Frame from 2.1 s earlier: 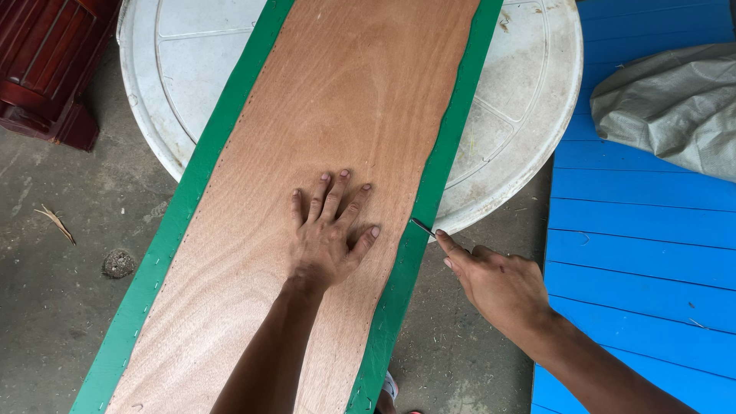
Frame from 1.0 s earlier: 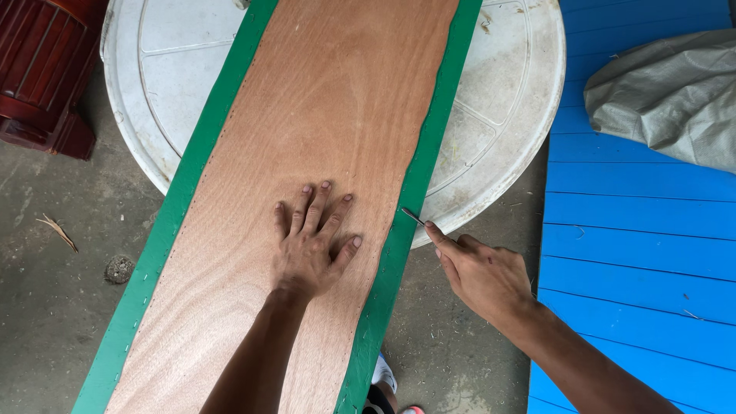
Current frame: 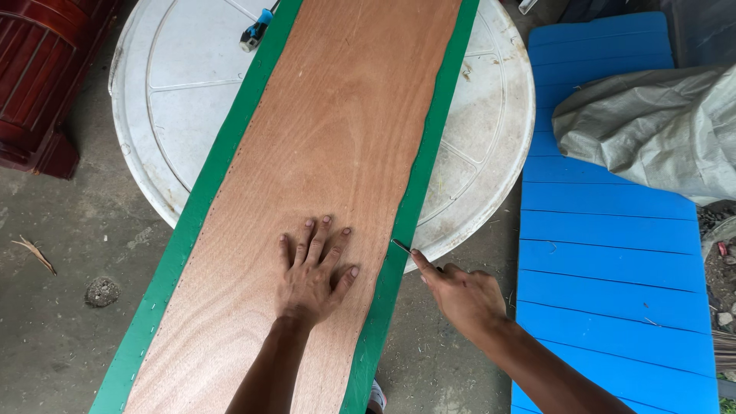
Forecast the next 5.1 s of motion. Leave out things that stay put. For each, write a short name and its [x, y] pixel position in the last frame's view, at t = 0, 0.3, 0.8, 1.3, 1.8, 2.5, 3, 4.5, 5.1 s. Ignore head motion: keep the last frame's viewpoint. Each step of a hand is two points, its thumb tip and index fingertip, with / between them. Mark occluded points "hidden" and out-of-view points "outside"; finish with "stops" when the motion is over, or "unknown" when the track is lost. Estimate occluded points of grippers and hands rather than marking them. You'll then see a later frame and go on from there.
flathead screwdriver with black and yellow handle: [409, 252] [411, 254] [431, 243] [429, 228] [430, 228] [425, 230] [425, 234] [420, 235] [426, 218]
left hand: [357, 269]/[347, 231] [361, 275]/[352, 235] [382, 212]/[373, 175] [388, 202]/[378, 167] [389, 203]/[379, 169] [386, 201]/[377, 167] [385, 205]/[375, 170] [384, 211]/[373, 176] [384, 212]/[373, 179]
right hand: [430, 282]/[417, 256] [423, 286]/[418, 255] [449, 269]/[439, 247] [443, 256]/[436, 233] [450, 253]/[439, 231] [441, 269]/[433, 237] [440, 266]/[431, 238] [426, 262]/[424, 232] [439, 244]/[431, 221]

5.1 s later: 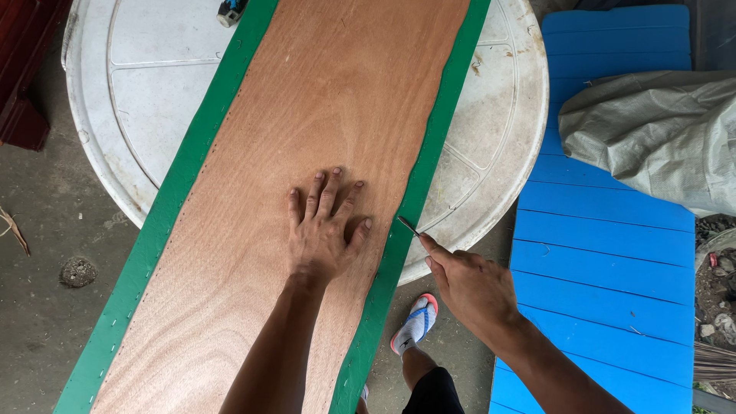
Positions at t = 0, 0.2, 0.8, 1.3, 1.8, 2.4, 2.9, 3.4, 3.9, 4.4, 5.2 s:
flathead screwdriver with black and yellow handle: [416, 232] [411, 230] [413, 235] [414, 235] [425, 226] [418, 221] [419, 225] [419, 228] [436, 209] [435, 201] [428, 203]
left hand: [370, 222]/[359, 185] [367, 222]/[357, 185] [369, 223]/[360, 184] [371, 226]/[360, 188] [370, 224]/[359, 186] [369, 223]/[359, 184] [369, 233]/[358, 194] [368, 232]/[356, 194] [379, 194]/[370, 160] [396, 171]/[383, 136] [390, 169]/[380, 137]
right hand: [429, 263]/[422, 235] [439, 273]/[418, 229] [424, 269]/[418, 235] [420, 267]/[419, 234] [441, 260]/[433, 229] [435, 263]/[424, 226] [433, 262]/[428, 231] [435, 262]/[427, 232] [446, 240]/[442, 218] [452, 228]/[439, 204] [445, 233]/[436, 207]

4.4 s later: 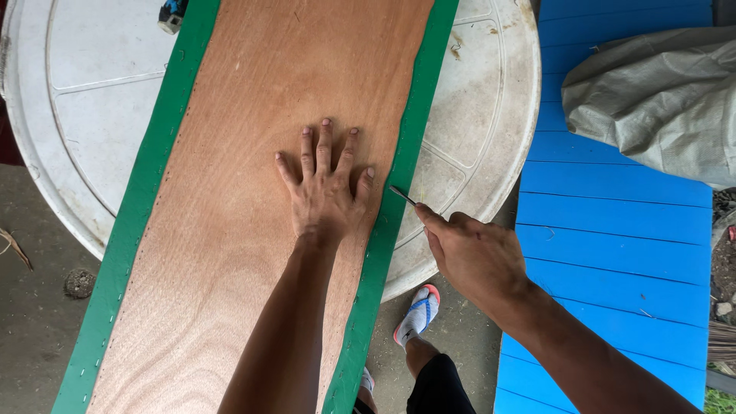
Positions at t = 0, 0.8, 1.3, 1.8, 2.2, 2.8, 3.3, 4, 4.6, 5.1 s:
flathead screwdriver with black and yellow handle: [413, 204] [407, 204] [406, 201] [419, 185] [416, 185] [407, 178] [407, 193] [406, 184] [402, 191] [409, 182]
left hand: [369, 169]/[353, 129] [362, 168]/[350, 131] [362, 170]/[350, 133] [362, 169]/[351, 133] [362, 169]/[351, 133] [360, 167]/[348, 129] [358, 174]/[345, 136] [356, 172]/[345, 134] [356, 175]/[344, 137] [354, 178]/[344, 140]
right hand: [431, 233]/[417, 205] [426, 236]/[415, 208] [415, 232]/[413, 200] [438, 214]/[423, 188] [437, 213]/[423, 189] [432, 210]/[418, 183] [424, 229]/[413, 196] [437, 218]/[415, 186] [424, 223]/[412, 193] [426, 218]/[419, 188]

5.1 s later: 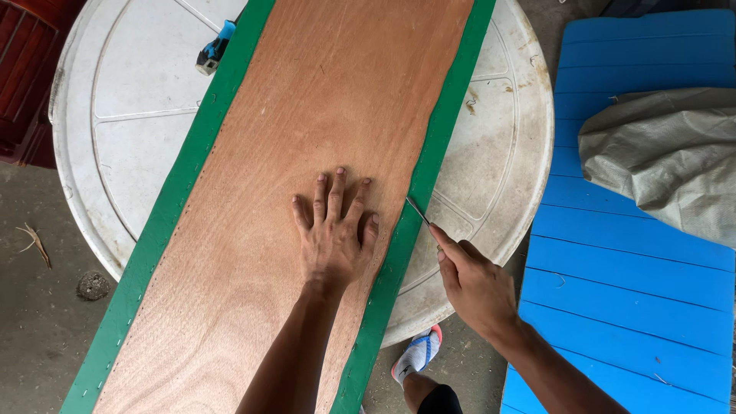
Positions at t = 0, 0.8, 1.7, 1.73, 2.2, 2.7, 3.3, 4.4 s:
right hand: [443, 258]/[436, 228] [448, 258]/[436, 225] [438, 254]/[431, 221] [439, 254]/[431, 222] [429, 256]/[429, 223] [443, 247]/[435, 221] [443, 240]/[434, 217] [441, 241]/[429, 213]

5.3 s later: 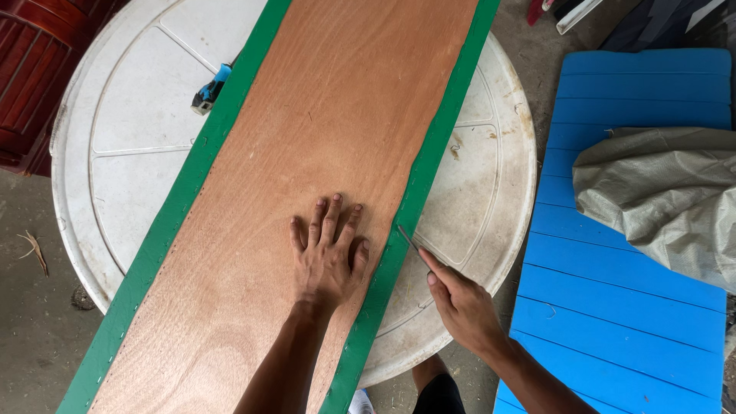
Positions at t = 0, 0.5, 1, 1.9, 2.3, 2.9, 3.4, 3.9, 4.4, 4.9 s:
flathead screwdriver with black and yellow handle: [415, 246] [413, 237] [411, 237] [412, 240] [418, 228] [415, 226] [414, 218] stops
left hand: [362, 244]/[356, 207] [377, 211]/[369, 177] [376, 205]/[369, 173] [373, 208]/[366, 177] [376, 210]/[368, 178] [375, 208]/[369, 174] [371, 210]/[366, 179] stops
right hand: [426, 278]/[421, 250] [429, 268]/[418, 241] [440, 272]/[419, 239] [420, 267]/[418, 238] [432, 257]/[425, 234] [449, 263]/[426, 231] [430, 253]/[422, 224] [448, 246]/[424, 213] [434, 253]/[420, 217] [433, 248]/[421, 217]

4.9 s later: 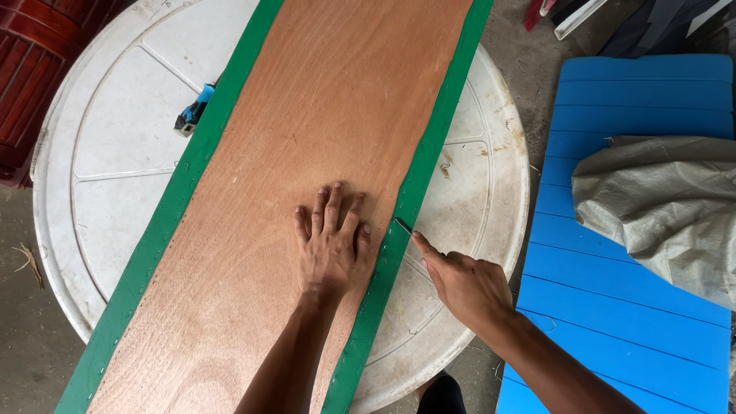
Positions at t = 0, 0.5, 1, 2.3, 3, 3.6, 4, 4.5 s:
flathead screwdriver with black and yellow handle: [412, 233] [410, 230] [427, 230] [416, 226] [413, 223] [429, 220] [426, 215] [422, 215]
left hand: [363, 228]/[358, 194] [364, 226]/[359, 194] [363, 229]/[356, 197] [364, 232]/[355, 196] [360, 236]/[355, 199] [382, 200]/[374, 169] stops
right hand: [428, 264]/[415, 232] [431, 262]/[418, 233] [439, 260]/[436, 234] [427, 254]/[422, 223] [428, 253]/[421, 221] [447, 247]/[434, 218] [444, 246]/[432, 217] [435, 244]/[426, 211]

